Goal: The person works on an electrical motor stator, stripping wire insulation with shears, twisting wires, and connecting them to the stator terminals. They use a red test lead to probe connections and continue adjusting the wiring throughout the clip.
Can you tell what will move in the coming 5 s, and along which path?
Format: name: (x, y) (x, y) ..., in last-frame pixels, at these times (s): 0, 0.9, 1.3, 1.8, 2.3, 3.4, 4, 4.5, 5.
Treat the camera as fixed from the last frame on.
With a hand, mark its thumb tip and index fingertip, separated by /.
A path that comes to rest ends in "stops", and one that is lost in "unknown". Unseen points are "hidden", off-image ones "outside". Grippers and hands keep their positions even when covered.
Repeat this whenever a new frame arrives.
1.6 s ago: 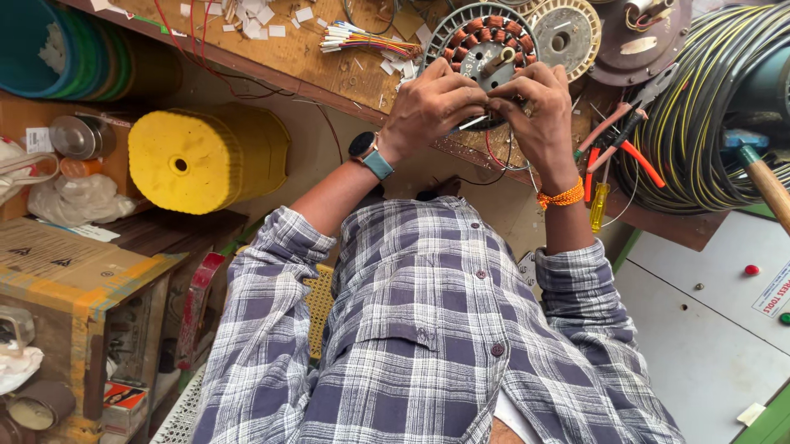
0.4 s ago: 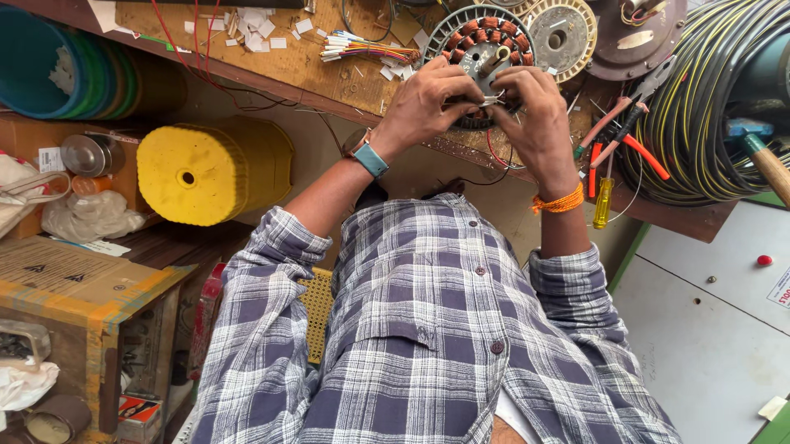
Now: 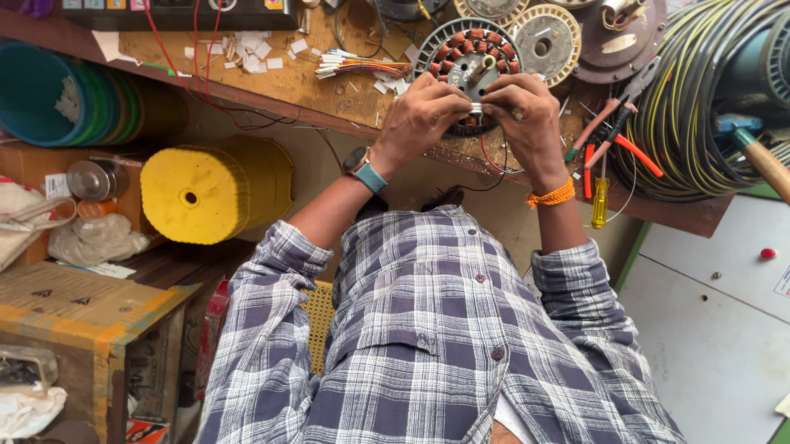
short white insulation sleeve: hidden hidden hidden hidden hidden hidden hidden (589, 164) (533, 197)
bunch of coloured lead wires with white sleeves: (475, 109) (483, 98) (488, 101) (485, 100) (487, 103) (494, 105) (489, 103) (474, 103) (485, 112)
left hand: (464, 115)/(469, 105) (474, 107)/(482, 99) (472, 104)/(483, 97) (469, 103)/(479, 95) (469, 104)/(481, 99) (481, 107)/(488, 101) (472, 108)/(478, 100) (460, 112)/(463, 103) (472, 120)/(471, 113)
right hand: (483, 106)/(486, 98) (482, 104)/(491, 99) (557, 174)/(556, 169) (628, 148)/(631, 152) (627, 168)/(628, 159) (603, 171)/(611, 159) (600, 158)/(604, 161) (589, 183)/(590, 180) (524, 206)/(530, 197)

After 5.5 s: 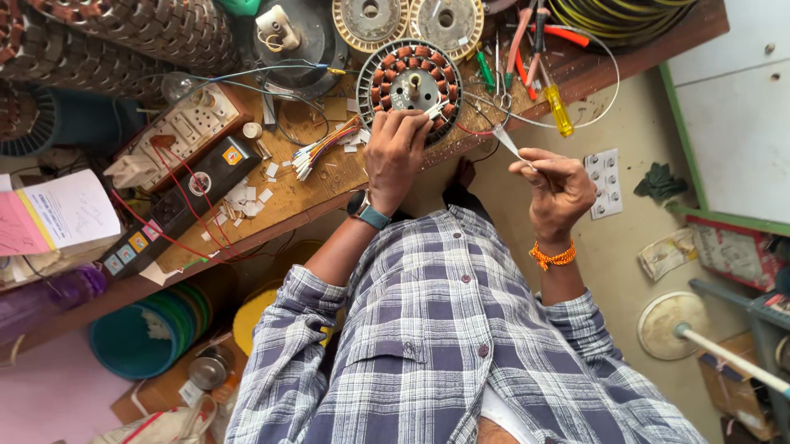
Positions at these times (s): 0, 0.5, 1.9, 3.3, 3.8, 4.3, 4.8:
short white insulation sleeve: (509, 143) (439, 145) (427, 133) hidden hidden hidden hidden
bunch of coloured lead wires with white sleeves: (434, 110) (437, 111) (430, 106) (425, 108) (424, 104) (414, 102) (429, 104)
right hand: (527, 165)/(540, 162) (450, 172)/(454, 163) (434, 158)/(432, 146) (432, 112)/(432, 104) (416, 62)/(411, 54) (432, 105)/(412, 93) (436, 78)/(417, 83)

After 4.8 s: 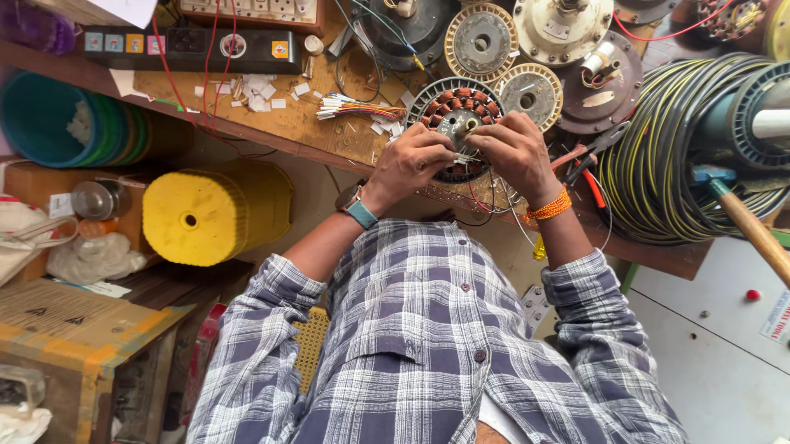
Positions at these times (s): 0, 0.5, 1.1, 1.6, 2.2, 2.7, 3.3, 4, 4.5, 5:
left hand: (451, 165)/(452, 159) (451, 166)/(451, 157) (449, 162)/(446, 157) (449, 163)/(447, 153) (446, 157)/(443, 155) (448, 160)/(457, 145) (454, 166)/(455, 157) (463, 162)/(461, 153) (471, 165)/(473, 154) (475, 154)/(469, 142)
right hand: (480, 145)/(467, 137) (475, 150)/(468, 144) (459, 168)/(455, 161) (457, 169)/(459, 159) (459, 153)/(462, 156) (483, 162)/(481, 153) stops

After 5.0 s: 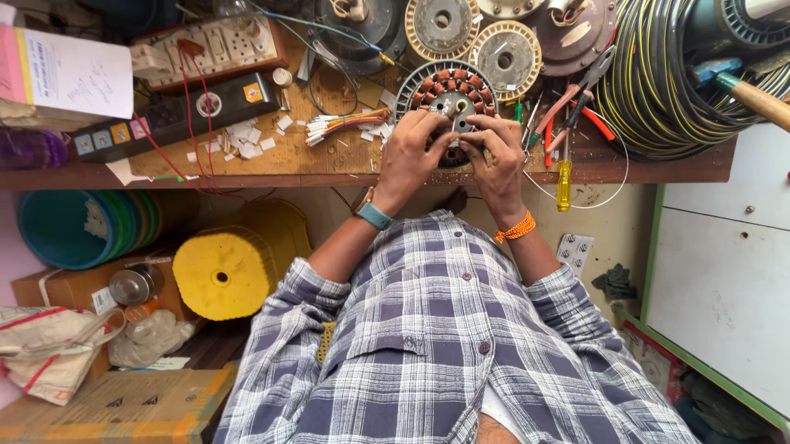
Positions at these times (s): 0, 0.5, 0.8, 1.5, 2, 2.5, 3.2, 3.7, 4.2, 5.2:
steel scissors: (530, 121) (530, 121) (530, 121) (530, 121) (530, 121) hidden hidden hidden (621, 130) (647, 146)
bunch of coloured lead wires with white sleeves: (454, 141) (449, 130) (452, 132) (459, 136) (470, 133) (479, 100) (527, 87) (516, 89) (512, 89) (485, 121)
left hand: (455, 135)/(445, 124) (445, 135)/(442, 130) (447, 132)/(441, 124) (451, 141)/(442, 127) (465, 133)/(456, 128) (483, 95)/(458, 87) (516, 111)/(524, 77) (510, 110)/(507, 77) (504, 111)/(505, 80) (471, 121)/(465, 102)
right hand: (461, 144)/(463, 135) (446, 124)/(455, 122) (462, 103)/(462, 115) (549, 137)/(534, 144) (552, 134)/(546, 140) (536, 102)/(545, 86) (578, 69)/(596, 53) (575, 64)/(602, 32) (585, 138)/(580, 118) (601, 163)/(587, 124)

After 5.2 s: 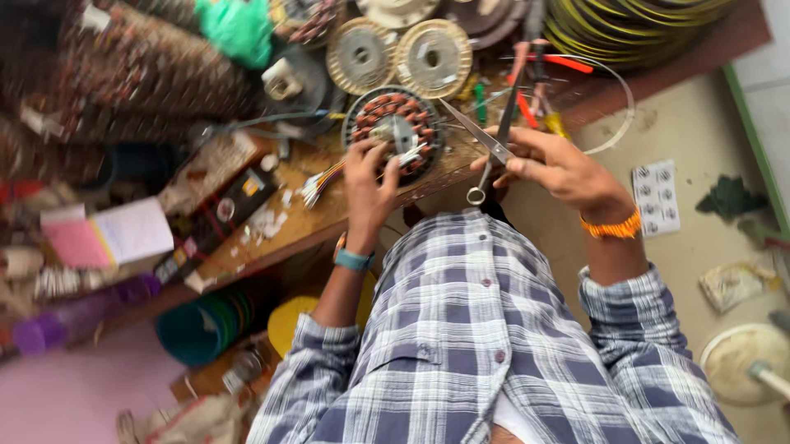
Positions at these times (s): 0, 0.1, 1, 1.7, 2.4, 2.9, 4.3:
steel scissors: (496, 148) (488, 143) (431, 192) (434, 185) (512, 86) stops
bunch of coloured lead wires with white sleeves: (410, 155) (411, 153) (393, 158) (403, 165) (405, 164) (401, 164) (409, 162)
left hand: (396, 161)/(385, 147) (399, 159)/(388, 146) (394, 178)/(393, 167) (388, 171)/(388, 163) (401, 179)/(394, 165) (402, 174)/(394, 166) (419, 224)/(419, 216)
right hand: (511, 160)/(484, 129) (503, 162)/(474, 119) (444, 206)/(427, 187) (450, 203)/(433, 182) (462, 128)/(451, 123) (415, 166)/(414, 159) (622, 409)/(636, 409)

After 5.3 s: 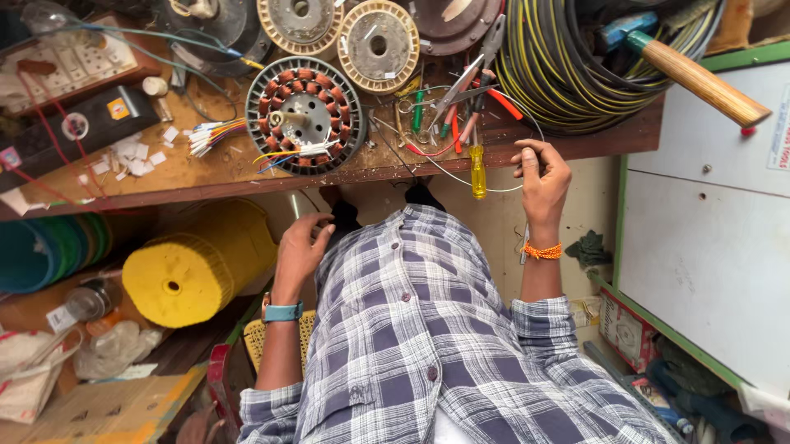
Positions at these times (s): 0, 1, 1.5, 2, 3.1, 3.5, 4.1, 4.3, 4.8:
red wire lead: hidden hidden hidden (393, 174) (442, 152) (414, 165) (405, 207) (389, 222) (410, 164)
left hand: (332, 228)/(329, 218) (284, 226)/(281, 216) (288, 224)/(284, 212) (403, 217)/(394, 148) (343, 198)/(353, 214) (348, 218)/(341, 191) (320, 221)/(313, 209) (301, 196)/(309, 198) (316, 223)/(308, 179)
right hand: (527, 150)/(518, 145) outside outside (395, 176)/(414, 164) (385, 156)/(382, 153) (380, 174)/(369, 175) (361, 196)/(355, 187) (346, 206)/(343, 198) (365, 188)/(356, 187)

